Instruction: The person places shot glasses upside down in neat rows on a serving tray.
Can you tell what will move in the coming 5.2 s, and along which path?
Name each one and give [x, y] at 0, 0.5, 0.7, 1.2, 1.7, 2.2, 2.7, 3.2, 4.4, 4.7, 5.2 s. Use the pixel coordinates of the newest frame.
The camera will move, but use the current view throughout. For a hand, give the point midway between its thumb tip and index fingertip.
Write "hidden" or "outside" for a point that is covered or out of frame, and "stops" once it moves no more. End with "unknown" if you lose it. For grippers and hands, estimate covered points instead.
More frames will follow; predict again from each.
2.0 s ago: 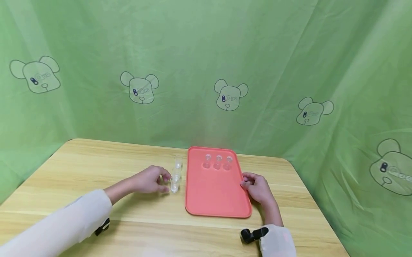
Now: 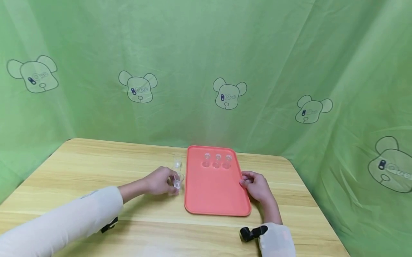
clear shot glass: [178, 182] [183, 184] [187, 183] [203, 178] [214, 172] [222, 170] [230, 170] [229, 173] stops
left hand: [189, 188] [194, 188] [198, 187] [212, 181] [223, 175] [231, 173] [234, 171] [237, 169] [244, 169] [243, 165] [230, 157]

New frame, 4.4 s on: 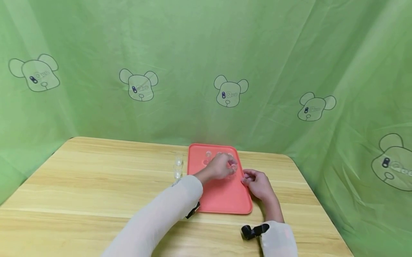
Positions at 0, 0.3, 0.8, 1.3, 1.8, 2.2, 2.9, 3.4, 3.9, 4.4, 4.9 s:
left hand: [245, 167] [245, 163] [231, 155] [212, 154] [196, 162] [189, 166] [189, 173] stops

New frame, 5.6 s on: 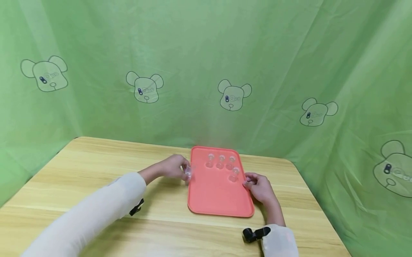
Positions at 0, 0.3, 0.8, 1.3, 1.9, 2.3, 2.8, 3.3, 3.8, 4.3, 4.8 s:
clear shot glass: [189, 173] [194, 172] [205, 170] [210, 170] [216, 170] [218, 170] [218, 169] [220, 170] [221, 172] stops
left hand: [199, 176] [204, 174] [214, 173] [219, 174] [221, 171] [226, 168] [229, 164] [233, 167] [234, 169] stops

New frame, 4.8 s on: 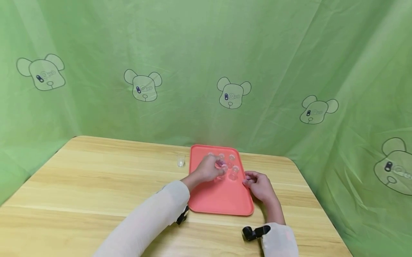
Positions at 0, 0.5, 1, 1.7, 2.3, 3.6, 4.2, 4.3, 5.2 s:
clear shot glass: [181, 159] [181, 159] [181, 159] [181, 159] [181, 159] [181, 160] [180, 159] [180, 158] [188, 153]
left hand: [235, 169] [234, 168] [221, 158] [197, 151] [192, 155] [192, 166] [192, 164] [192, 163] [199, 159]

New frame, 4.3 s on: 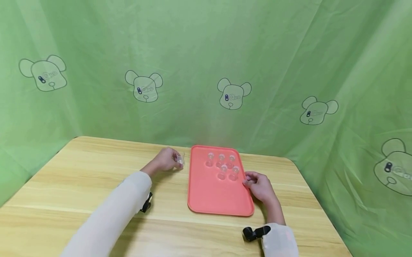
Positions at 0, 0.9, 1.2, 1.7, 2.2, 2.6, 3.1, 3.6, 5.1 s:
clear shot glass: [181, 158] [189, 154] [193, 155] [198, 157] [201, 159] [203, 165] [205, 166] [208, 167] [211, 172]
left hand: [192, 163] [200, 160] [203, 160] [206, 161] [208, 162] [211, 162] [216, 162] [221, 164] [224, 169]

